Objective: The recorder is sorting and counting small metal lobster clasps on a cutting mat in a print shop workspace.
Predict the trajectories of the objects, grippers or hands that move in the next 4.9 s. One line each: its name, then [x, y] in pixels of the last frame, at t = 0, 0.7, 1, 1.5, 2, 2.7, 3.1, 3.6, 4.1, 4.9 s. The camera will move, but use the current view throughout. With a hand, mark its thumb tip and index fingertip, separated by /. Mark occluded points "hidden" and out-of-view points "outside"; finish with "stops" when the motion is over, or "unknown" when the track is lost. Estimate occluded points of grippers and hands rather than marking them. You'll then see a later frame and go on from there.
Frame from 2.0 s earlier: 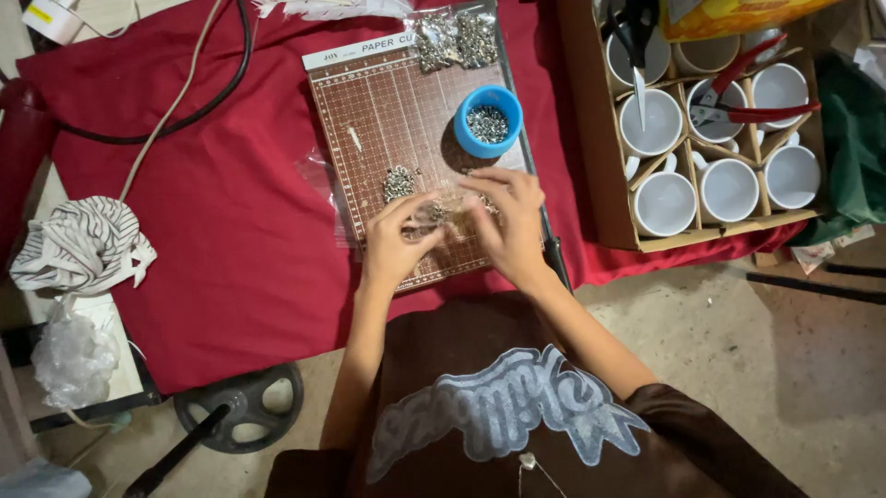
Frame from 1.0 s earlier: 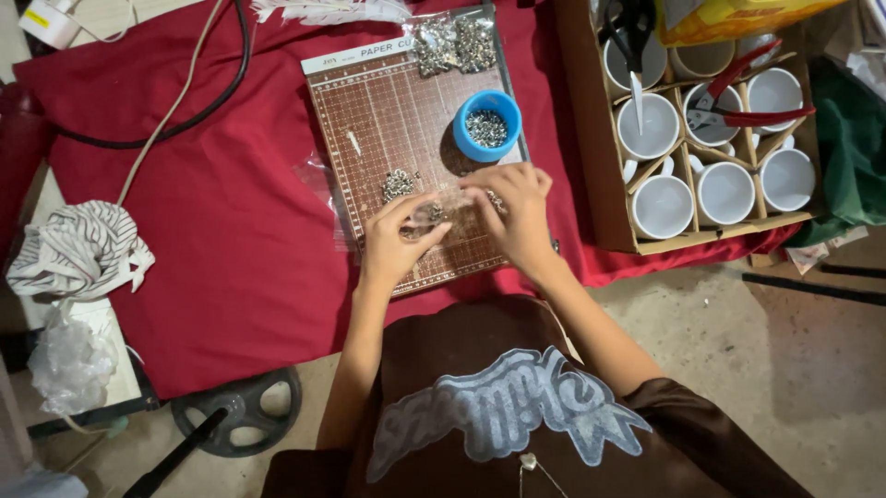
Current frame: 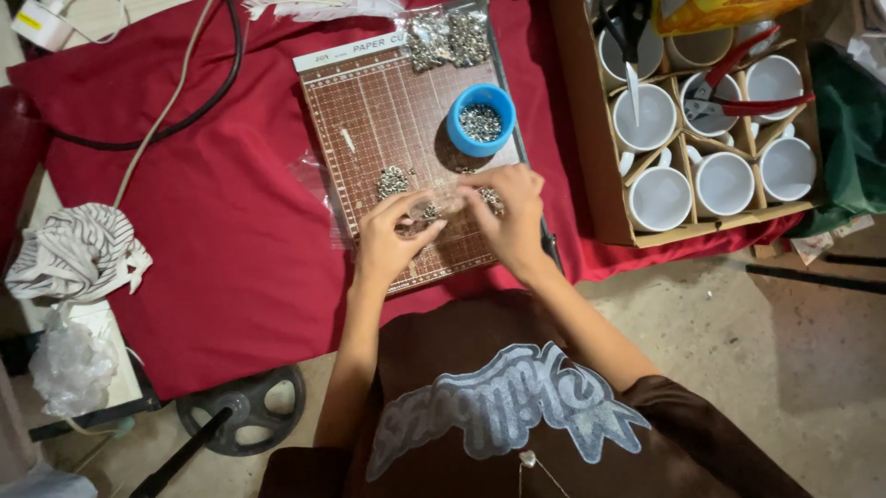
right hand: [462, 194]/[465, 183] [465, 185]/[462, 173] [468, 188]/[470, 179] [477, 188]/[472, 171] [471, 191]/[477, 182] [455, 216]/[445, 200] [480, 192]/[482, 173] [482, 179]/[485, 173] [486, 182]/[490, 174] [459, 189]/[465, 181]

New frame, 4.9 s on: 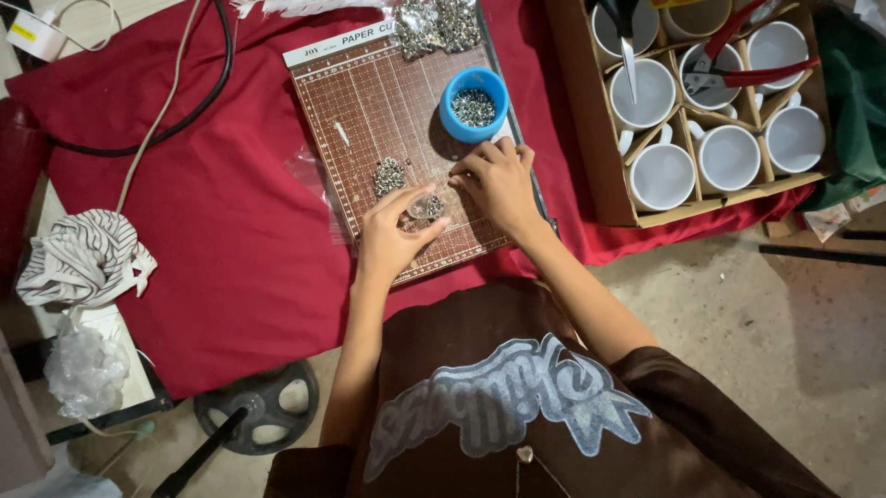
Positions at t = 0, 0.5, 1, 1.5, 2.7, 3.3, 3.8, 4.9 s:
right hand: [454, 179]/[459, 171] [454, 190]/[453, 175] [478, 172]/[484, 167] [445, 214]/[443, 200] [495, 170]/[494, 157] [481, 179]/[484, 172] [475, 179]/[479, 171] [480, 180]/[485, 167]

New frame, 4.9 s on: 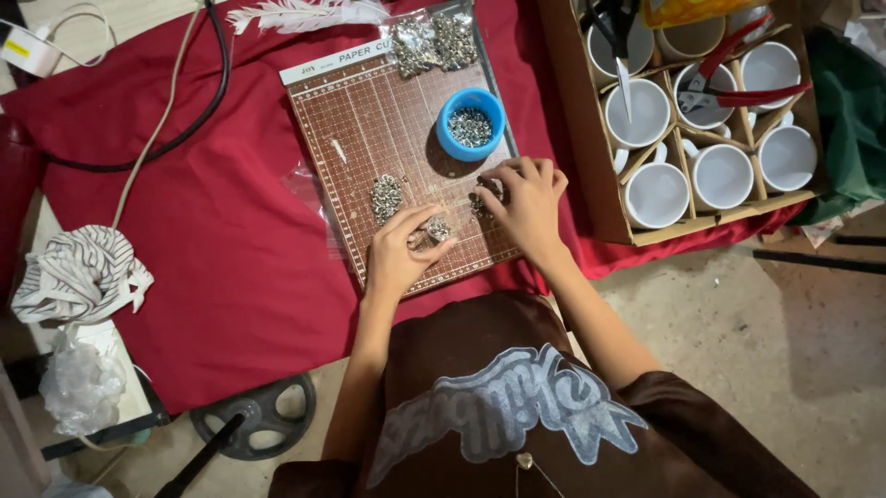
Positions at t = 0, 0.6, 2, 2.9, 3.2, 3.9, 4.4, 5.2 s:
right hand: [481, 192]/[487, 179] [461, 231]/[463, 218] [510, 206]/[521, 185] [465, 231]/[466, 217] [512, 209]/[522, 191] [480, 225]/[479, 210] [510, 195]/[514, 189] [499, 202]/[509, 192]

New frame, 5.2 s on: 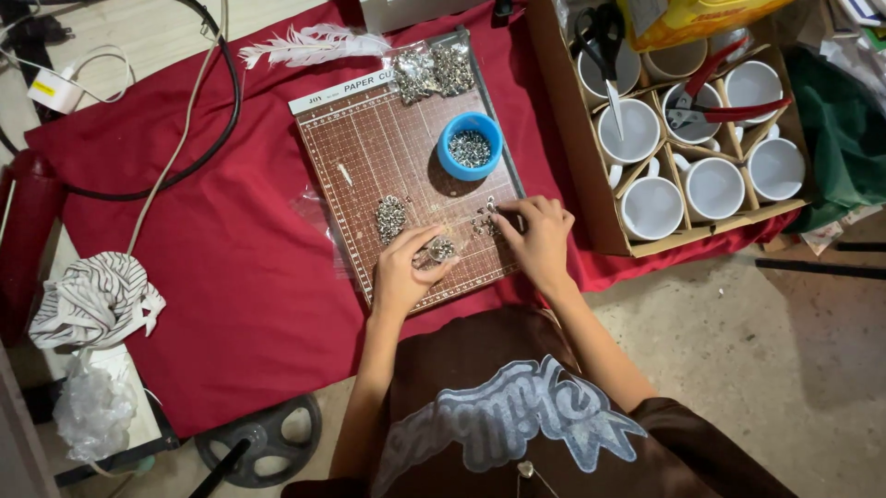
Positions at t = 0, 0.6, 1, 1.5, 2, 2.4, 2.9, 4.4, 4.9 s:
right hand: [496, 220]/[504, 210] [464, 248]/[466, 237] [494, 214]/[499, 212] [489, 230]/[489, 227] [488, 222]/[498, 219] [478, 234]/[486, 227] [495, 239]/[507, 229] [465, 249]/[467, 237] [491, 233]/[499, 221]

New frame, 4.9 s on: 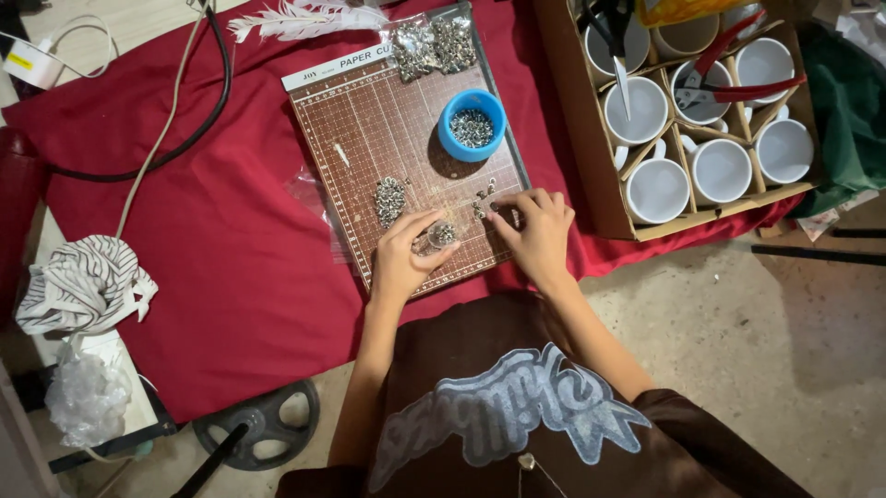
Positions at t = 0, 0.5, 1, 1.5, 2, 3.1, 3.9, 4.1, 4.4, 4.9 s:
right hand: [491, 218]/[500, 205] [473, 233]/[477, 222] [499, 214]/[505, 202] [469, 232]/[469, 216] [479, 221]/[487, 215] [478, 219]/[480, 213] [480, 217]/[486, 210] [464, 236]/[470, 223] [481, 211]/[482, 202] [465, 226]/[468, 213]

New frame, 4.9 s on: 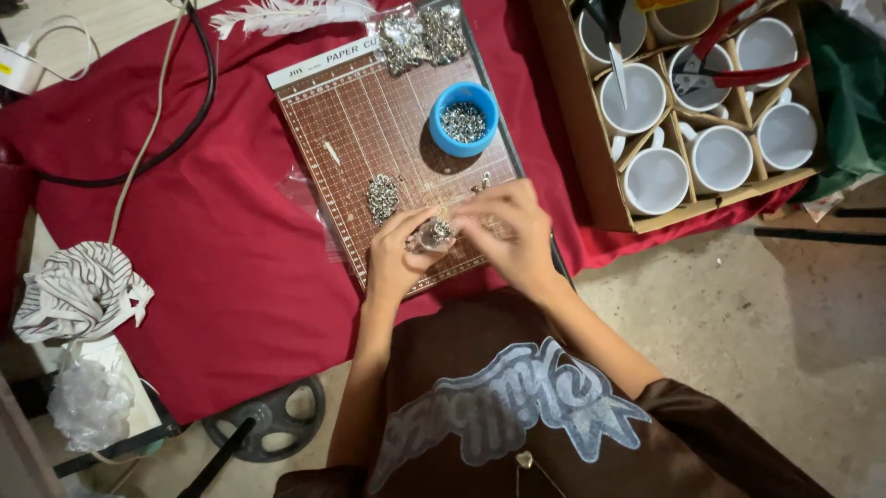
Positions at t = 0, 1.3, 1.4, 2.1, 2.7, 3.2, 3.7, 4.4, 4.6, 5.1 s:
right hand: [459, 223]/[462, 210] [483, 194]/[487, 183] [483, 192]/[486, 185] [478, 204]/[477, 178] [489, 197]/[492, 182] [485, 195]/[486, 187] [493, 187]/[500, 169] [471, 203]/[474, 188] [488, 181]/[494, 164] [455, 221]/[456, 205]

